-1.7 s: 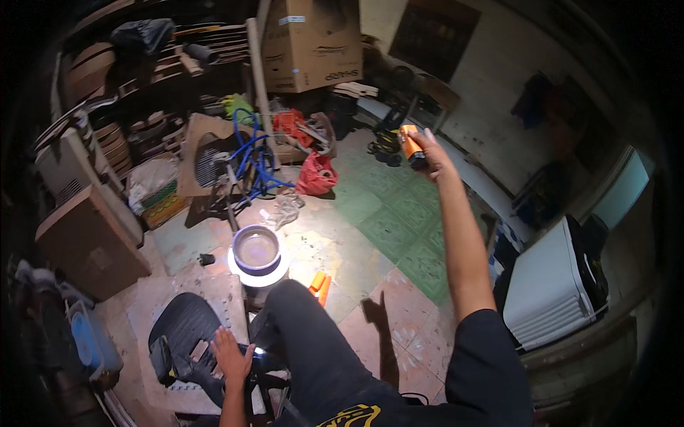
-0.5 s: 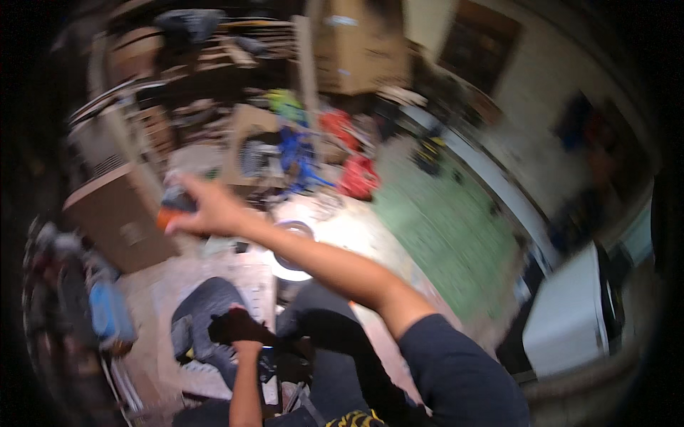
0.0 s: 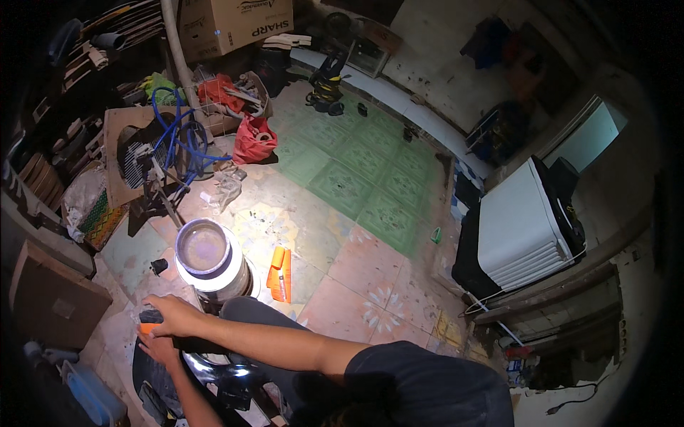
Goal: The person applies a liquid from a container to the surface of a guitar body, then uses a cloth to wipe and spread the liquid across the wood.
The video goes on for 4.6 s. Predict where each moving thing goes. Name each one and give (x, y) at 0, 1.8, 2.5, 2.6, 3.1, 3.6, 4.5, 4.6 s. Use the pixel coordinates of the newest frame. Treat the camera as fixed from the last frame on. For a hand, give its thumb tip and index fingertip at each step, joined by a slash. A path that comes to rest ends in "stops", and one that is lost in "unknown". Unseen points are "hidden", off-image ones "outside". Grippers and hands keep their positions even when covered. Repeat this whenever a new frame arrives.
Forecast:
orange sanding block with dark sandpaper: (151, 322) (184, 283) (220, 233) (215, 235) (211, 241) (185, 311) (193, 335) (193, 336)
right hand: (156, 335)/(146, 300) (173, 271)/(170, 274) (214, 234)/(216, 224) (210, 237)/(212, 224) (214, 246)/(205, 233) (189, 319)/(177, 302) (203, 337)/(182, 330) (202, 338)/(182, 329)

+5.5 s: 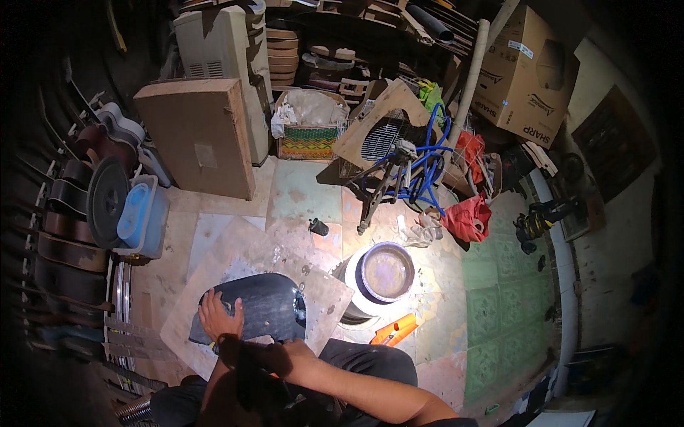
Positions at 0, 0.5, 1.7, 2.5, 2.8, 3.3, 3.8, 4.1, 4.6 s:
right hand: (267, 366)/(256, 354) (264, 359)/(258, 353) (267, 358)/(263, 350) (271, 360)/(267, 351) (265, 351)/(262, 346) (265, 349)/(264, 345) (292, 364)/(292, 359) (282, 357)/(275, 352) (274, 348)/(268, 344)

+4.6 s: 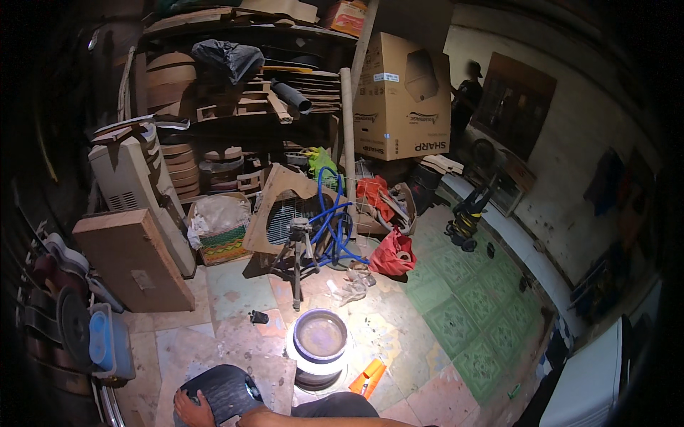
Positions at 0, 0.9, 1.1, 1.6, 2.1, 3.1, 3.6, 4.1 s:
orange sanding block with dark sandpaper: hidden hidden hidden (282, 350) (265, 376) (267, 380) (276, 415) (254, 395)
left hand: (197, 394)/(183, 393) (198, 393)/(184, 392) (196, 397)/(181, 396) (206, 392)/(190, 389) (212, 392)/(194, 389) stops
right hand: outside/(244, 426) outside/(250, 426) outside (278, 359)/(279, 340) (268, 379)/(256, 362) (270, 382)/(260, 368) (280, 411)/(268, 398) (256, 399)/(247, 385)

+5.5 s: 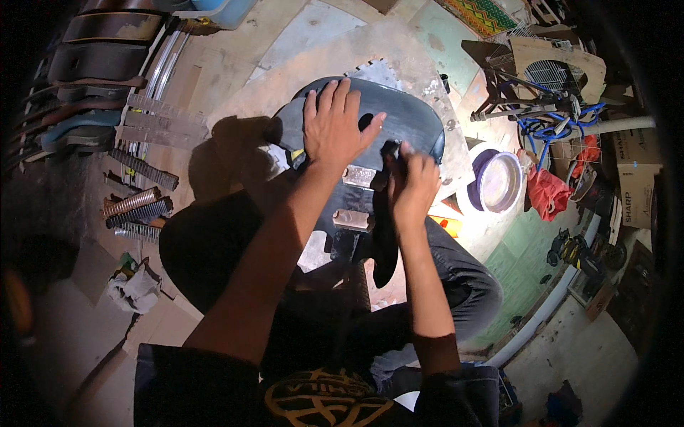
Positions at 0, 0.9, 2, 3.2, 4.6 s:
orange sanding block with dark sandpaper: (395, 157) (381, 216) (393, 176) (401, 174) (421, 169)
right hand: (397, 169)/(403, 145) (378, 222)/(380, 199) (391, 190)/(385, 169) (399, 179)/(411, 161) (413, 165)/(433, 164)

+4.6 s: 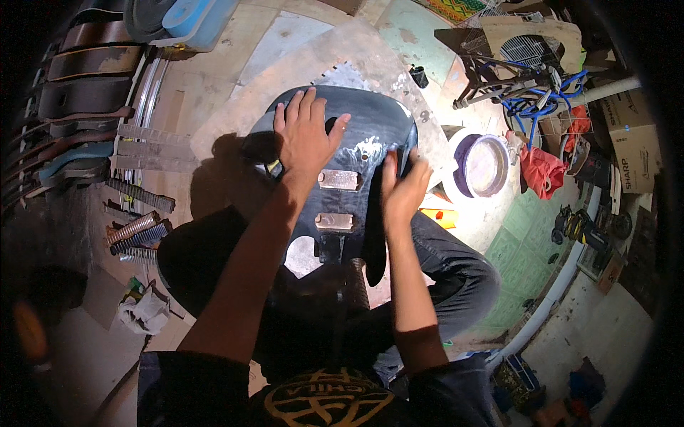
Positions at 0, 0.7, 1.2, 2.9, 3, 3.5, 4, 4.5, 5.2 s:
orange sanding block with dark sandpaper: (400, 162) (404, 151) (388, 190) (403, 159) (401, 165) (371, 225) (389, 185) (397, 164) (401, 138)
right hand: (391, 159)/(411, 155) (398, 151)/(418, 148) (377, 182)/(399, 179) (390, 165)/(411, 161) (388, 171)/(408, 167) (370, 211)/(389, 205) (381, 183)/(401, 177) (386, 168)/(405, 164) (393, 146)/(409, 140)

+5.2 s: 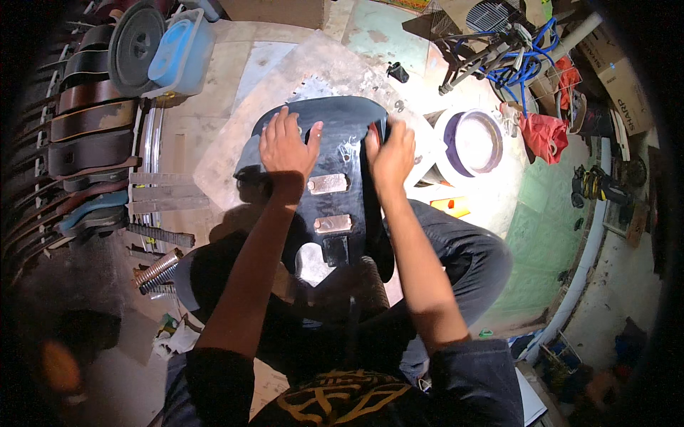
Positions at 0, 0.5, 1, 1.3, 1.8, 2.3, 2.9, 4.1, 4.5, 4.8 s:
orange sanding block with dark sandpaper: (379, 132) (422, 227) (444, 230) (442, 225) (443, 217) (455, 227) (450, 221) (444, 216) (443, 218) (449, 224)
gray and yellow cloth: (252, 160) (278, 137) (376, 131) (363, 184) (361, 257) (348, 120) (350, 235) (326, 185) (260, 160) (263, 159)
left hand: (317, 128)/(295, 116) (285, 145)/(258, 119) (377, 148)/(384, 123) (367, 209)/(380, 186) (366, 243)/(359, 232) (359, 138)/(359, 112) (361, 256)/(374, 240) (320, 199)/(330, 171) (318, 130)/(282, 107) (375, 138)/(360, 97)
right hand: (374, 142)/(388, 133) (405, 231)/(425, 210) (439, 223)/(457, 203) (438, 217)/(454, 198) (449, 211)/(453, 194) (463, 215)/(464, 197) (455, 212)/(460, 196) (444, 210)/(452, 193) (443, 211)/(452, 194) (448, 215)/(458, 197)

